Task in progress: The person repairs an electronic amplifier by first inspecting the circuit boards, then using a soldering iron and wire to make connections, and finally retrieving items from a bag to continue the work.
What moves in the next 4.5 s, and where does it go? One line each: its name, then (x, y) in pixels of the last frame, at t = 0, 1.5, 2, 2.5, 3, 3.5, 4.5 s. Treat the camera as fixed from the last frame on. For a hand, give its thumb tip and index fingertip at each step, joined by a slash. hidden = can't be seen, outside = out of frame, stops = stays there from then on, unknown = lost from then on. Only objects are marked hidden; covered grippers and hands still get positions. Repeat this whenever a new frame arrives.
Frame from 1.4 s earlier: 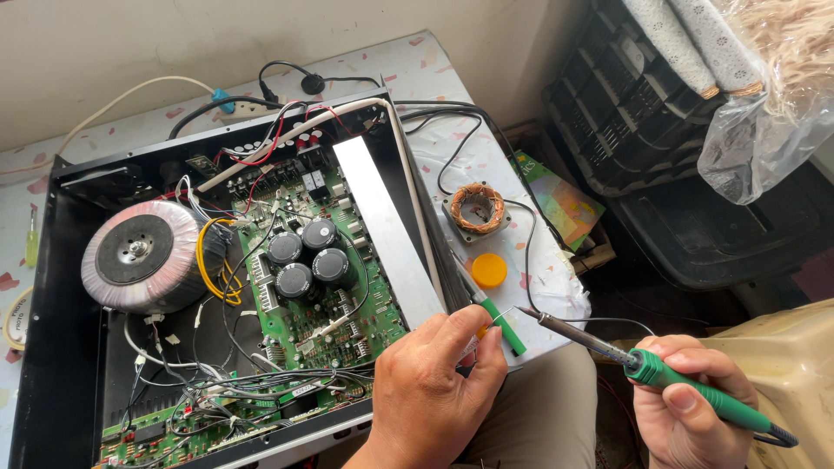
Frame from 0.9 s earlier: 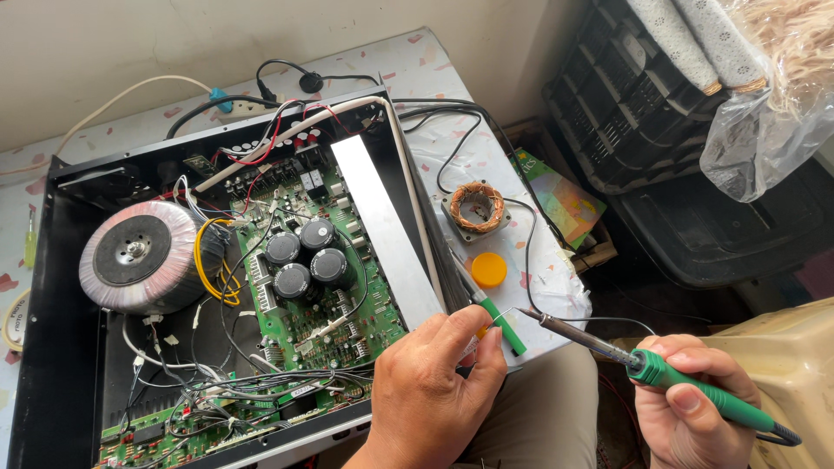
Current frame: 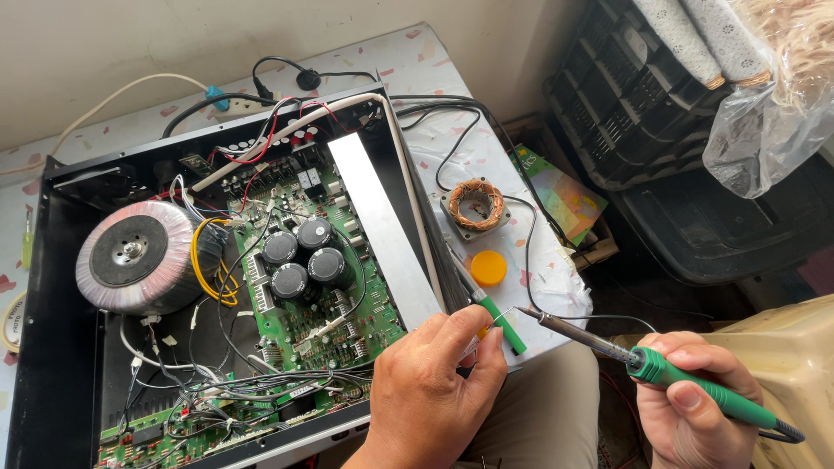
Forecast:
yellow solder wire dispenser: (477, 339) (477, 338) (477, 339) (477, 339) (475, 339) (476, 337) (465, 322)
left hand: (491, 336)/(487, 331) (491, 336)/(489, 330) (491, 337)/(488, 330) (493, 335)/(489, 330) (491, 335)/(488, 331) (492, 334)/(489, 327) (482, 325)/(472, 300)
right hand: (682, 394)/(678, 360) (680, 395)/(677, 361) (684, 395)/(680, 361) (683, 395)/(679, 361) (679, 394)/(676, 360) (679, 392)/(676, 359) (664, 385)/(678, 349)

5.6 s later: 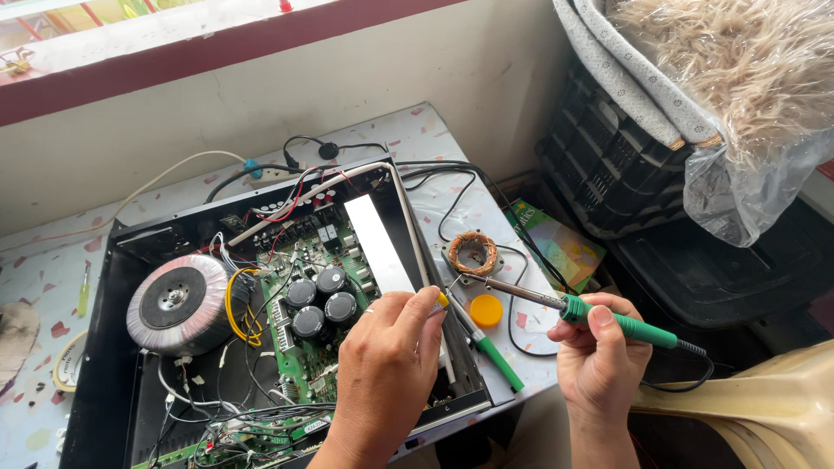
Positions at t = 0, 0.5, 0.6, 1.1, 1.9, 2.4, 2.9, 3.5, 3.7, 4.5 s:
green-handled soldering iron: (579, 311) (579, 313) (579, 313) (579, 314) (578, 307) (516, 290) (513, 284) (574, 303) (567, 301) (565, 290)
yellow solder wire dispenser: (440, 302) (443, 304) (442, 304) (444, 305) (442, 304) (478, 324) (467, 321) (460, 333) (462, 345) (457, 340)
orange flux jar: (485, 314) (485, 314) (485, 314) (485, 314) (485, 314) (492, 314) (495, 309) (516, 336) (515, 338) (509, 333)
orange flux jar lid: (485, 309) (485, 309) (485, 309) (485, 309) (485, 309) (490, 309) (495, 305) (524, 336) (522, 338) (534, 335)
left hand: (437, 316)/(435, 295) (440, 318)/(437, 296) (439, 318)/(437, 296) (443, 320)/(440, 298) (445, 317)/(439, 294) (477, 338)/(474, 315) (470, 336)/(467, 311) (495, 325)/(501, 292) (520, 358)/(537, 313) (512, 354)/(516, 317)
right hand: (598, 309)/(586, 303) (596, 309)/(585, 304) (598, 310)/(586, 305) (598, 311)/(586, 306) (577, 332)/(585, 306) (498, 329)/(497, 308) (494, 325)/(492, 307) (510, 368)/(551, 344) (522, 376)/(558, 342) (533, 372)/(558, 328)

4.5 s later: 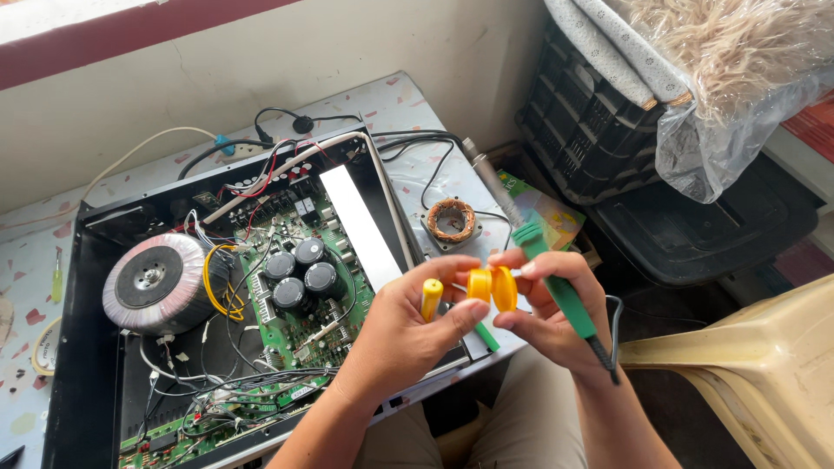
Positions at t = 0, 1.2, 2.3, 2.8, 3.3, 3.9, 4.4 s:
green-handled soldering iron: (533, 245) (509, 258) (517, 243) (524, 251) (566, 267) (536, 252) (533, 252)
orange flux jar: (478, 287) (454, 284) (488, 262) (473, 257) stops
orange flux jar lid: (504, 289) hidden (467, 288) stops
left hand: (482, 308)/(487, 274) (464, 307)/(449, 257) (448, 300)/(450, 260) (444, 298)/(443, 257) (443, 292)/(439, 266) (446, 296)/(445, 292) (445, 297)/(442, 298)
right hand: (505, 325)/(527, 282) (480, 298)/(483, 287) (489, 279)/(502, 266) (501, 279)/(505, 264) (569, 270)/(571, 254) (529, 252)/(533, 242) (527, 253)/(531, 243)

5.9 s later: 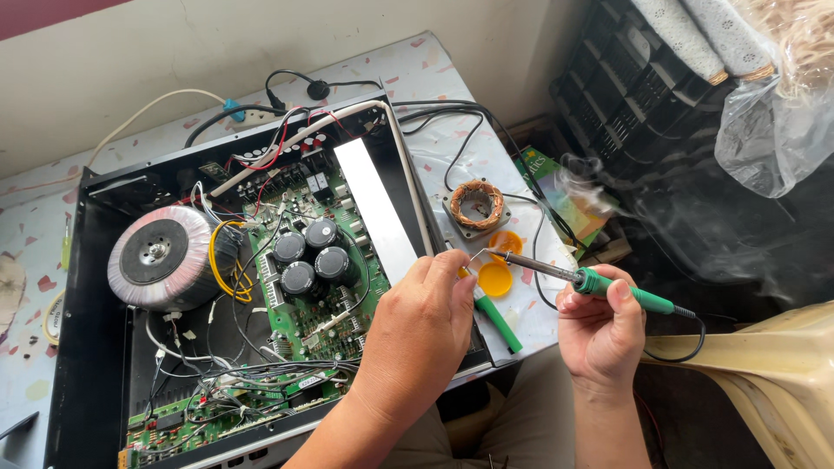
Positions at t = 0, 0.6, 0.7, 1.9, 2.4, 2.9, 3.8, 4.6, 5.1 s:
green-handled soldering iron: (594, 283) (595, 282) (596, 283) (594, 282) (595, 282) (594, 282) (594, 282) (599, 277) (603, 262)
yellow solder wire dispenser: (461, 274) (464, 273) (466, 273) (465, 274) (466, 274) (464, 274) (465, 274) (463, 270) (436, 297)
left hand: (470, 282)/(465, 262) (471, 283)/(468, 262) (471, 282)/(467, 262) (471, 283)/(466, 261) (470, 283)/(466, 263) (471, 282)/(466, 262) (472, 284)/(467, 262) (472, 279)/(465, 258) (448, 304)/(441, 279)
right hand: (616, 282)/(596, 273) (618, 283)/(596, 273) (618, 283)/(597, 273) (616, 282)/(593, 272) (617, 282)/(594, 274) (616, 282)/(593, 273) (617, 282)/(593, 273) (625, 276)/(597, 270) (621, 258)/(609, 253)

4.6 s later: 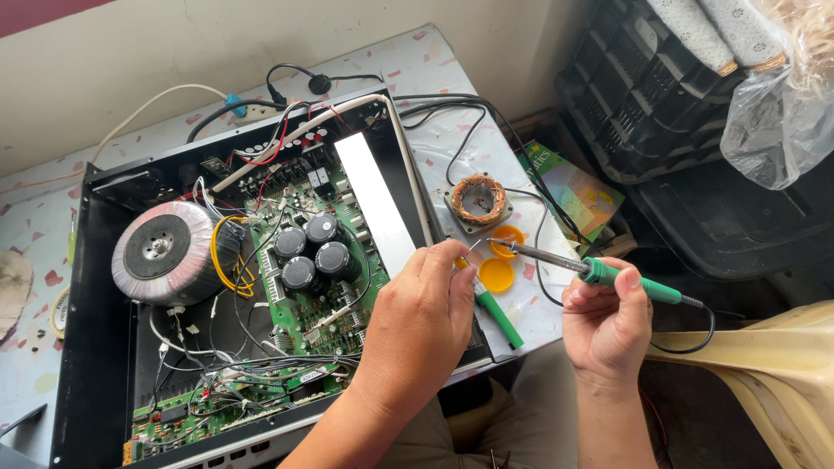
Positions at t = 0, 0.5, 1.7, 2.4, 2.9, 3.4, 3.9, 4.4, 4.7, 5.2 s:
green-handled soldering iron: (599, 272) (603, 256) (599, 268) (632, 279) (629, 293) (627, 293) (627, 292) (625, 300) stops
yellow solder wire dispenser: (460, 264) (431, 291) (420, 302) (441, 301) (466, 286) stops
left hand: (468, 274)/(462, 252) (443, 298)/(436, 273) (433, 307)/(426, 286) (452, 304)/(444, 280) (474, 294)/(468, 271) stops
right hand: (626, 271)/(597, 265) (621, 252)/(609, 247) (594, 277)/(601, 261) (661, 280)/(640, 272) (654, 301)/(638, 282) (649, 299)/(636, 280) (650, 299)/(636, 281) (645, 315)/(644, 290) (637, 323)/(643, 295) (637, 324)/(643, 296)

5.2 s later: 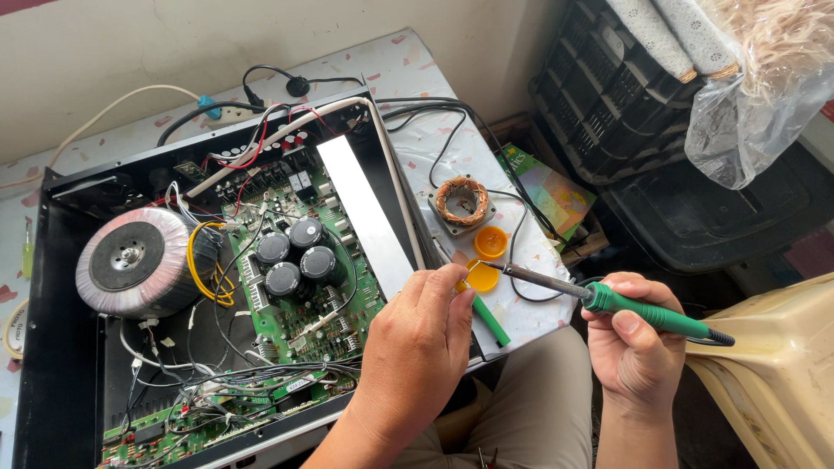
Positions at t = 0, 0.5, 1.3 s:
green-handled soldering iron: (606, 298) (627, 270) (579, 191)
right hand: (619, 319)/(624, 291) (647, 278)/(641, 264) (575, 184)/(586, 188)

